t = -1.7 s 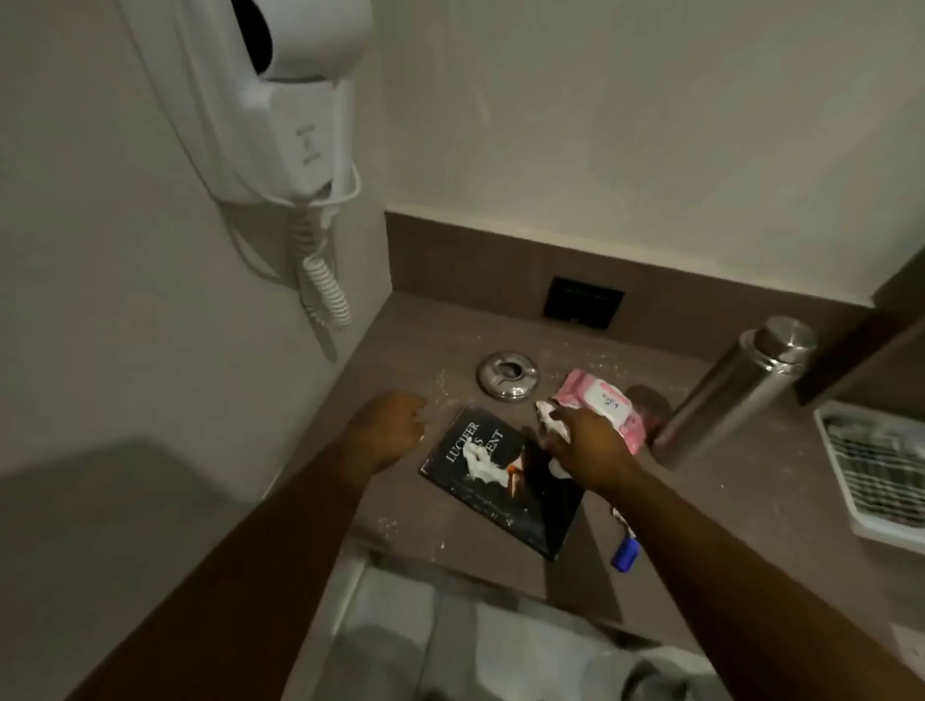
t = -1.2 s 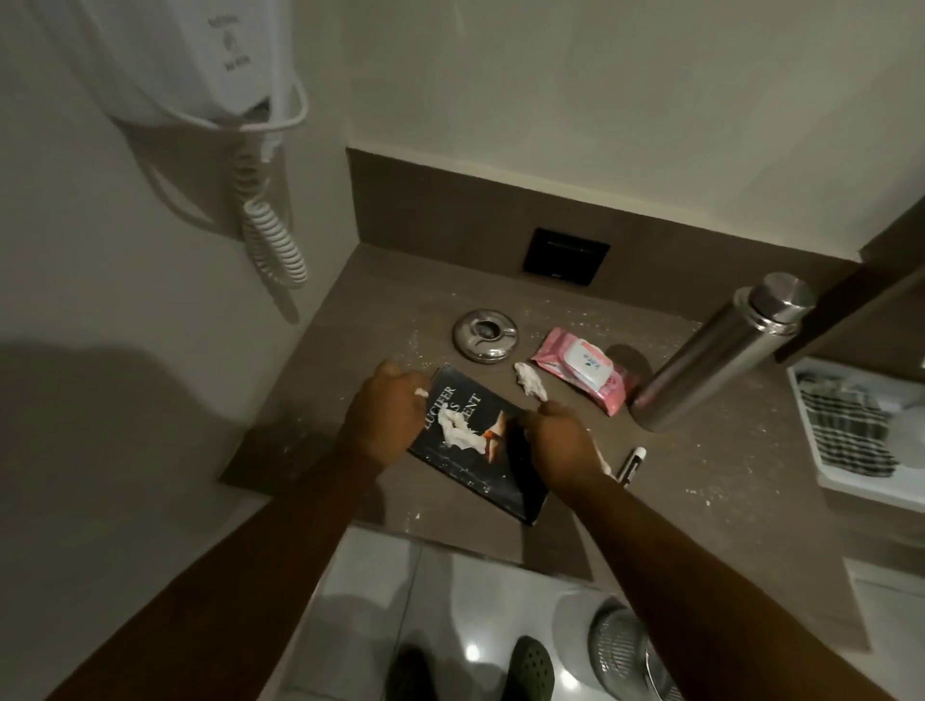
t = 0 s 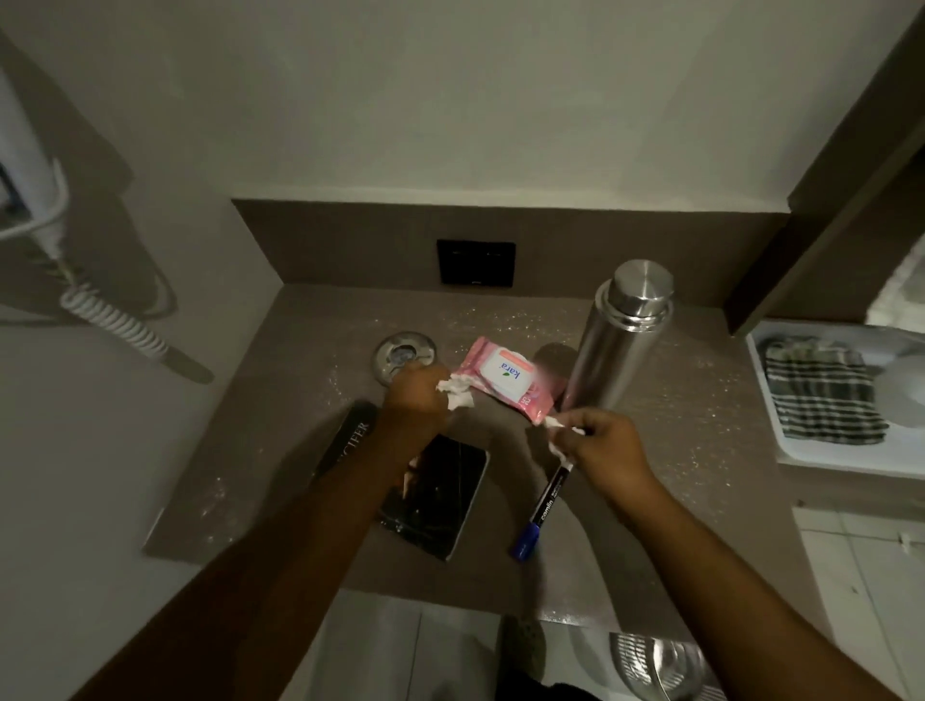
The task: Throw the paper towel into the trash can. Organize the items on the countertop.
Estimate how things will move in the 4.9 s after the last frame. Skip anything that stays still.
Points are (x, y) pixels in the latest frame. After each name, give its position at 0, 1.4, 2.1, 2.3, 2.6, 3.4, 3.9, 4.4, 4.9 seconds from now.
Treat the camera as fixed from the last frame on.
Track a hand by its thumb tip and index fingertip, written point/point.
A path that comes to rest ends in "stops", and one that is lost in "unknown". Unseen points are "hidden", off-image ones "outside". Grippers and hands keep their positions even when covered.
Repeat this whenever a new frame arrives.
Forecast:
crumpled white paper towel: (457, 392) (721, 692) hidden hidden hidden hidden hidden hidden hidden
crumpled white paper towel: (558, 438) outside hidden hidden hidden hidden hidden hidden hidden
black paperback book: (415, 481) (415, 481) (415, 481) (415, 481) (415, 481) (396, 480) (378, 489) (298, 329) (279, 326)
left hand: (444, 390)/(446, 381) (721, 691)/(708, 681) outside outside outside (369, 509)/(355, 488) (353, 485)/(361, 481) (309, 424)/(289, 396) (296, 379)/(278, 346)
right hand: (552, 429)/(548, 429) outside/(747, 697) outside outside (855, 676)/(825, 677) (428, 474)/(447, 455) (407, 485)/(402, 475) (323, 348)/(321, 342) (312, 346)/(312, 351)

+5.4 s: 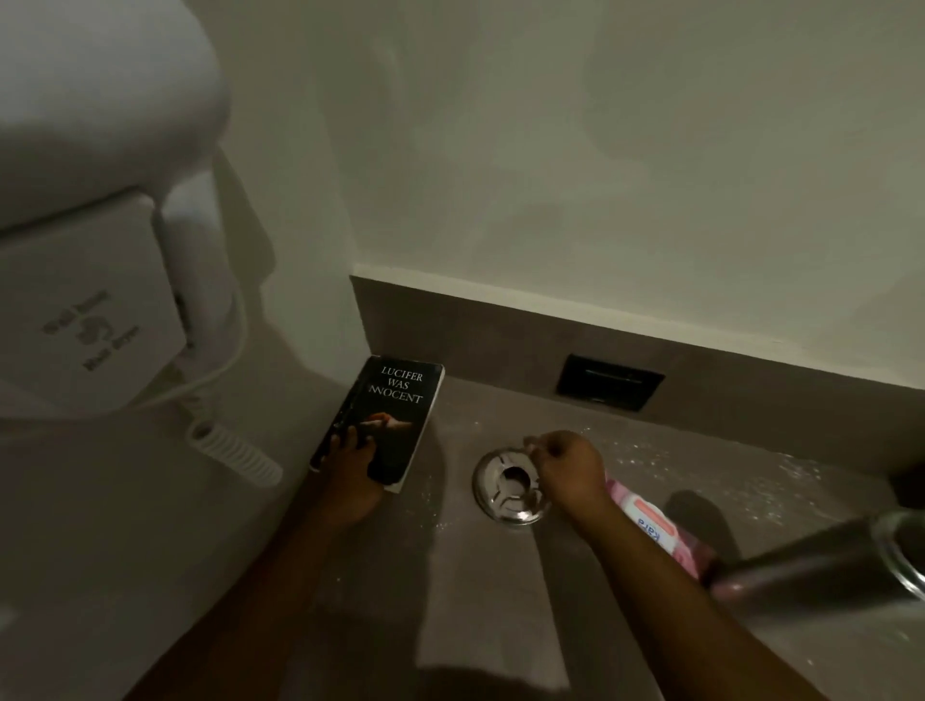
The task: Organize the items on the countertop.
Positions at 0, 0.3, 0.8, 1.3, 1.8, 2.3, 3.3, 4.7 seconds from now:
round steel ashtray: (512, 484) (512, 486) (473, 407) (466, 403) stops
pink wet wipes pack: (658, 532) (658, 532) (658, 532) (658, 532) (636, 551) (554, 524) (375, 395) (375, 395)
marker with blue cap: outside outside outside outside outside outside outside (416, 398)
stainless steel water bottle: (824, 571) (824, 571) (824, 571) (824, 571) (824, 571) (824, 571) (824, 571) (576, 379)
left hand: (381, 474)/(376, 428) (472, 479)/(468, 473) (448, 410)/(451, 407) (467, 431)/(470, 434) (594, 533)/(587, 532) (534, 523)/(531, 512) (460, 493)/(464, 474) (410, 406)/(398, 412)
right hand: (533, 446)/(530, 447) (543, 481)/(541, 490) (483, 423)/(491, 425) (558, 435)/(567, 428) (640, 522)/(628, 495) (564, 519)/(565, 528) (503, 476)/(489, 457) (536, 383)/(582, 358)

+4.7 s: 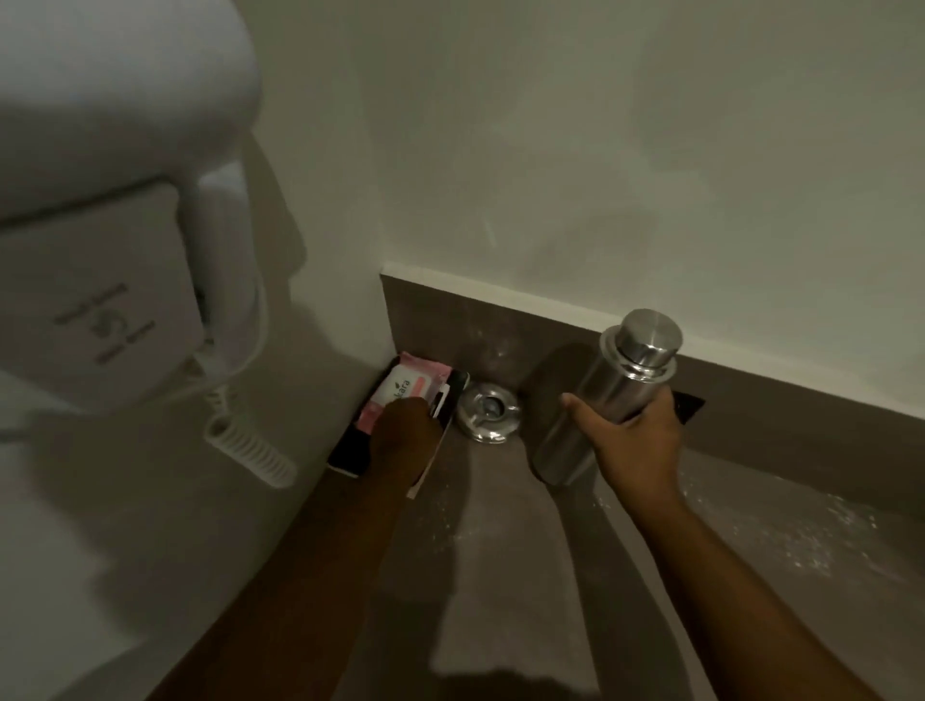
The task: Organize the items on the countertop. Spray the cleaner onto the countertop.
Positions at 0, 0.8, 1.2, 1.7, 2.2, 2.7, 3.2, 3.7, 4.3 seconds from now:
stainless steel water bottle: (607, 397) (566, 366) (549, 371) stops
left hand: (431, 411)/(419, 416) (445, 416)/(435, 414) (556, 562)/(560, 561) outside outside outside outside outside outside
right hand: (564, 400)/(615, 377) (550, 403)/(596, 369) (671, 541)/(696, 514) outside outside outside outside outside outside

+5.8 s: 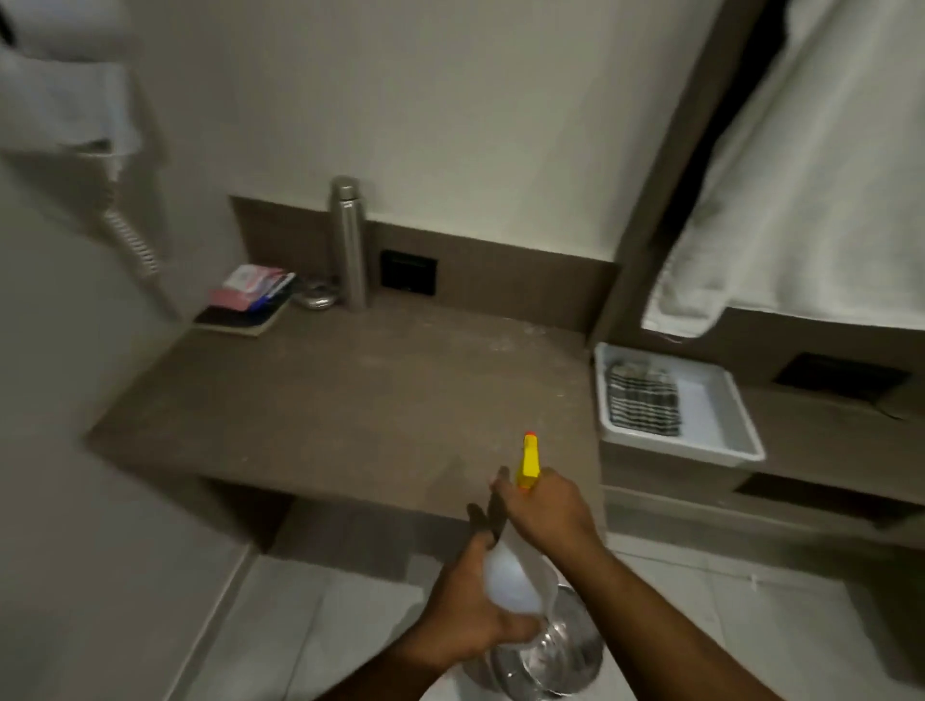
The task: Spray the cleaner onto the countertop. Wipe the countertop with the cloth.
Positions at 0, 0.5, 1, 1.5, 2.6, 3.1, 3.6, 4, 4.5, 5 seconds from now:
spray bottle with yellow trigger: (519, 546) (739, 441) (721, 387) (713, 389) stops
checkered cloth: (643, 397) (643, 397) (643, 397) (650, 397) (411, 393) (409, 362) (568, 468) (507, 502) (449, 444) (563, 422)
left hand: (551, 629)/(507, 534) (750, 495)/(709, 424) (697, 417)/(692, 401) (643, 400)/(624, 394) (335, 393)/(337, 383) (328, 387)/(329, 373) (346, 395)/(340, 377) (380, 399)/(361, 377) stops
right hand: (496, 473)/(514, 501) (749, 406)/(767, 431) (727, 364)/(730, 374) (682, 405)/(683, 416) (418, 404)/(441, 391) (375, 349)/(396, 332) (535, 439)/(569, 431) (471, 480)/(494, 454) (415, 423)/(440, 401) (535, 394)/(574, 397)

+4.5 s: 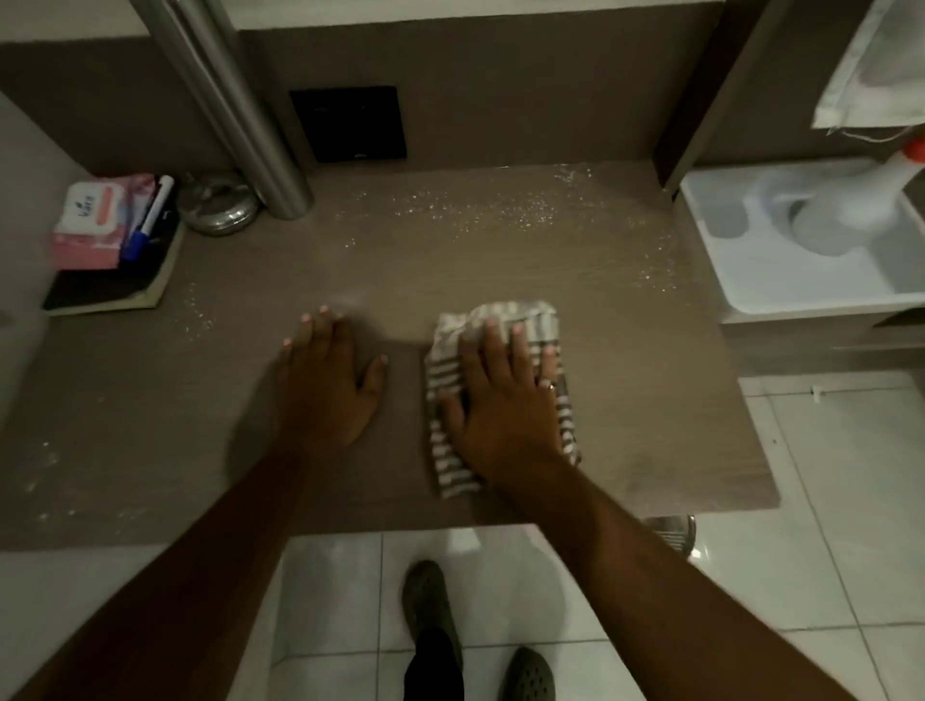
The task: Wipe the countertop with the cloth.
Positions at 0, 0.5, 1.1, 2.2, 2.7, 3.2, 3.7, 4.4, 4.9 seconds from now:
checkered cloth: (500, 396) (655, 318) (627, 243) (540, 230) (628, 246) (686, 350) (571, 336) (390, 245) (401, 243)
left hand: (377, 360)/(337, 324) (378, 361)/(338, 326) (378, 357)/(338, 328) (382, 356)/(340, 328) (384, 349)/(337, 311) (377, 358)/(335, 318) (377, 359)/(337, 323) (362, 353)/(311, 313) (359, 352)/(307, 308)
right hand: (445, 390)/(470, 339) (611, 290)/(667, 275) (582, 222)/(624, 199) (498, 222)/(535, 192) (583, 235)/(617, 207) (634, 341)/(665, 299) (524, 339)/(547, 289) (344, 254)/(342, 218) (351, 250)/(360, 209)

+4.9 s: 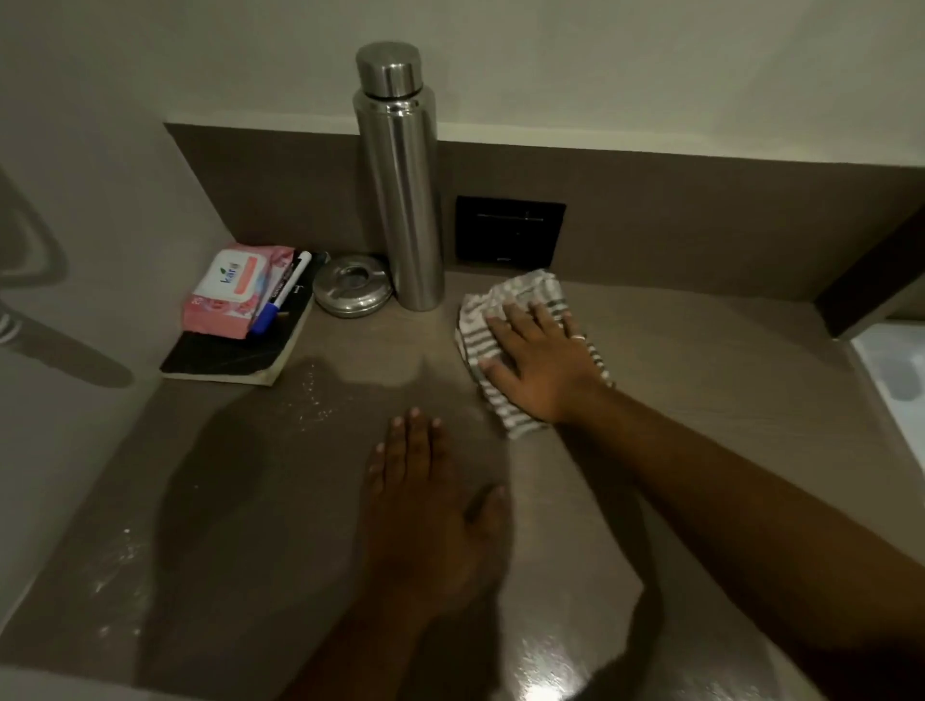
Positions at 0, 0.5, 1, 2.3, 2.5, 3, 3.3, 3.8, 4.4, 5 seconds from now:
checkered cloth: (528, 351) (612, 425) (669, 518) (88, 589) (197, 523) (86, 588) (296, 477) (161, 517) (340, 380) (346, 479)
left hand: (493, 486)/(434, 417) (493, 488)/(434, 425) (495, 487)/(432, 432) (156, 565)/(122, 531) (261, 481)/(233, 453) (152, 557)/(112, 526) (358, 451)/(305, 416) (233, 471)/(166, 454) (401, 370)/(351, 331) (412, 485)/(348, 423)
right hand: (486, 358)/(495, 313) (562, 420)/(590, 372) (616, 506)/(651, 448) (511, 542)/(531, 472) (516, 537)/(536, 470) (508, 539)/(533, 469) (507, 532)/(536, 460) stops

